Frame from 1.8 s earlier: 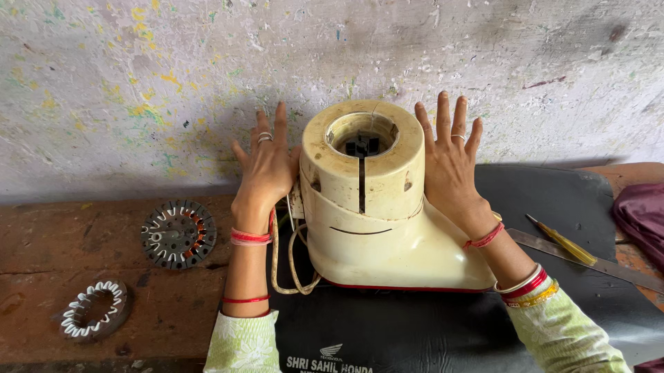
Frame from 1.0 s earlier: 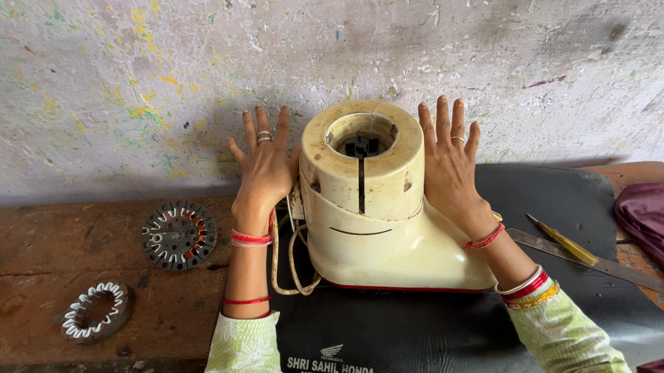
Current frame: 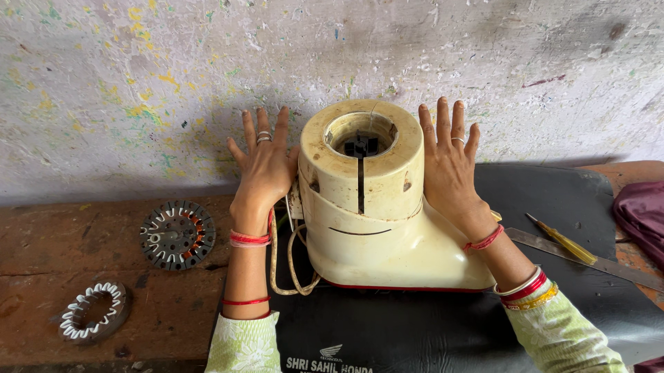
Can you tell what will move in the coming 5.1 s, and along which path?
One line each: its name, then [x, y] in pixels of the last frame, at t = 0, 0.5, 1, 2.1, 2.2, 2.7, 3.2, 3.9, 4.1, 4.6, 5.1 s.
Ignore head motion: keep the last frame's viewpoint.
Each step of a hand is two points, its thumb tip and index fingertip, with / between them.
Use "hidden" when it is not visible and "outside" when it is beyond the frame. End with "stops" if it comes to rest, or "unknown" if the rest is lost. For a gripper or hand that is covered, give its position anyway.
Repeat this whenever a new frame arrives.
left hand: [298, 144]/[280, 109] [298, 144]/[281, 110] [298, 146]/[280, 111] [296, 150]/[279, 113] [295, 150]/[280, 111] [297, 159]/[297, 132] [301, 155]/[295, 125] [306, 153]/[297, 127] [310, 159]/[309, 131] [295, 148]/[280, 111] [288, 133]/[284, 137]
right hand: [418, 160]/[428, 108] [418, 159]/[428, 108] [423, 158]/[425, 110] [411, 168]/[412, 124] [412, 167]/[408, 125] [414, 169]/[405, 142] [422, 160]/[412, 145] [421, 163]/[417, 152] [416, 166]/[417, 156] [422, 158]/[422, 141] [428, 154]/[427, 148]

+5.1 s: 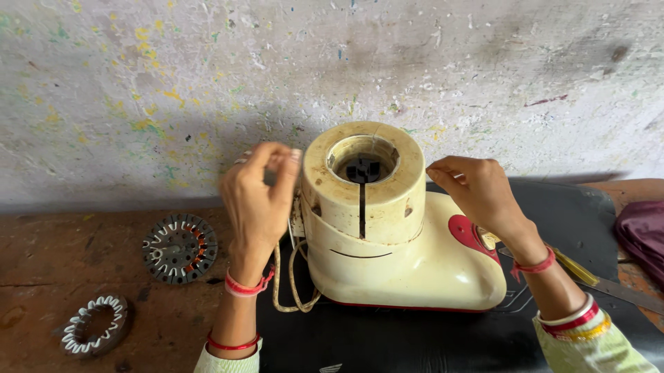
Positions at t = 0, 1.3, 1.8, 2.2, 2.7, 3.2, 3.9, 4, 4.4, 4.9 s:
maroon cloth: [643, 236] [643, 236] outside [651, 220] [542, 262] [513, 250] [520, 239] [523, 240] [531, 251] [522, 252]
left hand: [294, 154]/[289, 157] [281, 174]/[301, 175] [285, 176]/[306, 178] [274, 151]/[301, 141] [367, 175]/[347, 129] [360, 182]/[346, 139] [366, 181]/[348, 119] [372, 190]/[348, 118] [375, 201]/[349, 119] [374, 197]/[352, 121]
right hand: [432, 173]/[431, 167] [518, 207]/[518, 199] [639, 223]/[655, 232] unknown

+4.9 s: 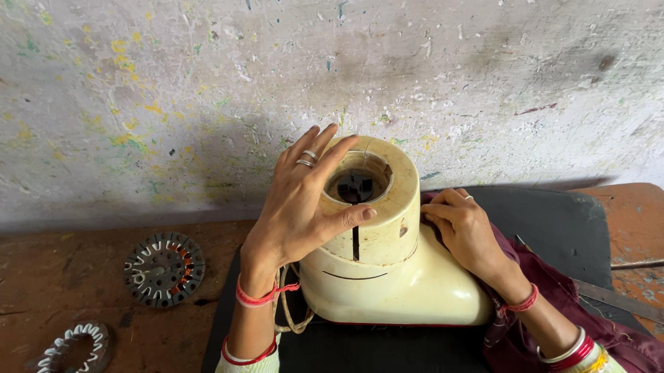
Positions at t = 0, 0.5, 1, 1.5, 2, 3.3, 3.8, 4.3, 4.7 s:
left hand: [378, 220]/[352, 140] [379, 217]/[355, 142] [379, 218]/[356, 143] [379, 217]/[355, 142] [377, 216]/[354, 141] [374, 212]/[351, 140] [380, 216]/[355, 139] [377, 201]/[358, 140] [377, 202]/[360, 141]
right hand: [432, 217]/[422, 209] [443, 271]/[431, 263] [435, 246]/[428, 236] [437, 252]/[430, 243] [436, 252]/[429, 241] [438, 246]/[431, 235] [438, 243]/[430, 232] [438, 241]/[433, 228] [434, 248]/[434, 240]

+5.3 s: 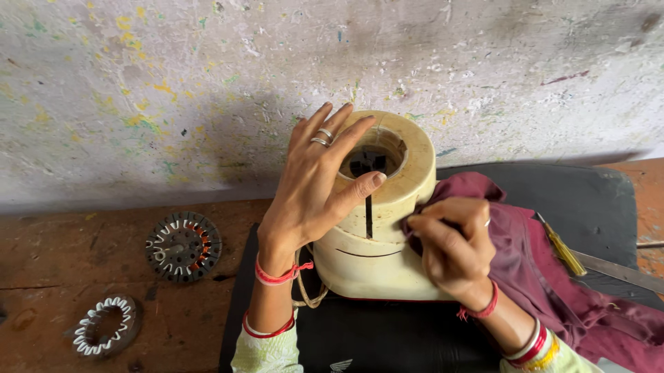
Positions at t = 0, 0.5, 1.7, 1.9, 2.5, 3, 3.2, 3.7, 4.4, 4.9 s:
cream mixer grinder base with red trim: [387, 228] [386, 225] [388, 226] [384, 222] [361, 212] [366, 215] [367, 215] [363, 210] [358, 205] [375, 199]
maroon cloth: [529, 269] [527, 255] [593, 251] [593, 251] [593, 251] [593, 251] [593, 251] [593, 251] [593, 251] [566, 261]
left hand: [383, 179]/[367, 118] [359, 168]/[363, 135] [433, 193]/[387, 183] [422, 187]/[378, 178] [367, 156]/[344, 161] [275, 170]/[287, 146] [272, 238]/[276, 180] [312, 327]/[302, 289] [311, 305]/[302, 274] [292, 124]/[300, 132]
right hand: [426, 218]/[419, 215] [557, 145]/[550, 140] [510, 207]/[491, 202] [500, 208]/[486, 201] [475, 182]/[461, 179] [462, 180]/[453, 173] [481, 165]/[474, 144] [499, 189]/[512, 134] [512, 142]/[506, 132] [529, 206]/[547, 200]

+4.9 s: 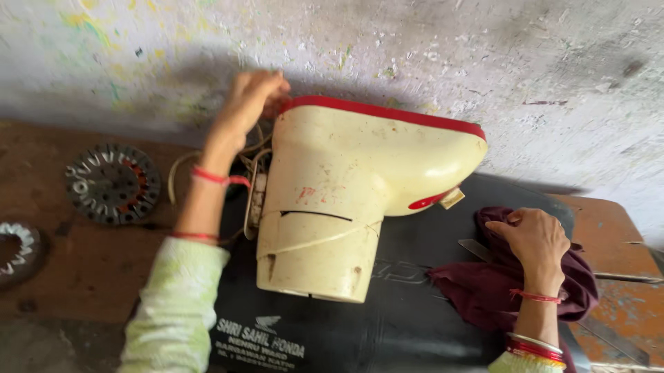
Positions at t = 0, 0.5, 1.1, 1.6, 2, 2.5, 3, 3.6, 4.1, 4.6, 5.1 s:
cream mixer grinder base with red trim: [348, 181] [353, 191] [353, 186] [359, 187] [359, 186] [360, 186] [352, 188] [353, 186] [352, 185] [355, 186] [359, 190]
maroon cloth: [514, 282] [528, 283] [516, 283] [481, 212] [480, 195] [452, 222] [437, 193] [441, 207] [402, 204] [394, 212] [398, 223]
left hand: [277, 77]/[285, 89] [269, 100]/[280, 109] [293, 103]/[297, 101] [344, 109]/[342, 100] [344, 108]/[342, 101] [331, 99]/[337, 98] [332, 96]/[336, 97] [328, 91]/[333, 101] [291, 67]/[300, 57] [272, 61]/[289, 56] [273, 67]/[285, 61]
right hand: [492, 224]/[510, 221] [479, 228]/[495, 222] [525, 203]/[531, 205] [430, 135]/[437, 123] [395, 141]/[399, 131] [423, 143]/[422, 129] [336, 167]/[327, 150] [396, 149]/[388, 136] [317, 136]/[310, 130] [298, 111]/[292, 108] [298, 117]/[291, 116]

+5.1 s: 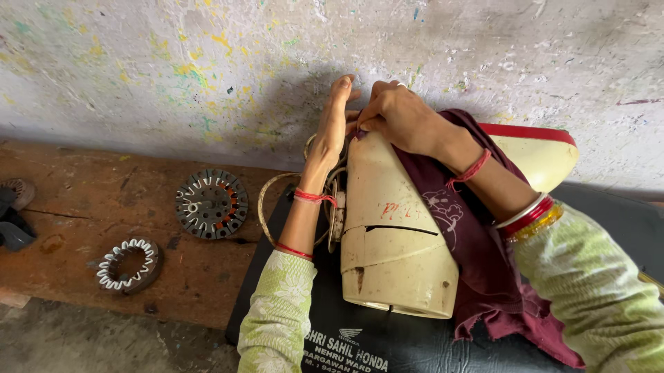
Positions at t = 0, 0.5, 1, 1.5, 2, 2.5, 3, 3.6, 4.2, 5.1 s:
maroon cloth: [479, 228] [480, 229] [481, 226] [476, 228] [477, 225] [478, 231] [489, 233] [477, 233] [498, 220] [480, 212]
left hand: [342, 84]/[349, 76] [343, 79]/[347, 69] [342, 82]/[350, 75] [344, 82]/[349, 75] [367, 86]/[369, 70] [379, 164]/[381, 139] [376, 129]/[375, 110] [372, 131]/[370, 109] [377, 133]/[374, 111] [385, 139]/[371, 110]
right hand: [366, 129]/[360, 128] [362, 132]/[355, 136] [371, 130]/[363, 128] [377, 137]/[368, 134] [386, 139]/[378, 138] [426, 143]/[412, 136] [418, 155]/[408, 148] [405, 136]/[396, 131] [441, 179]/[430, 168] [413, 193]/[404, 181]

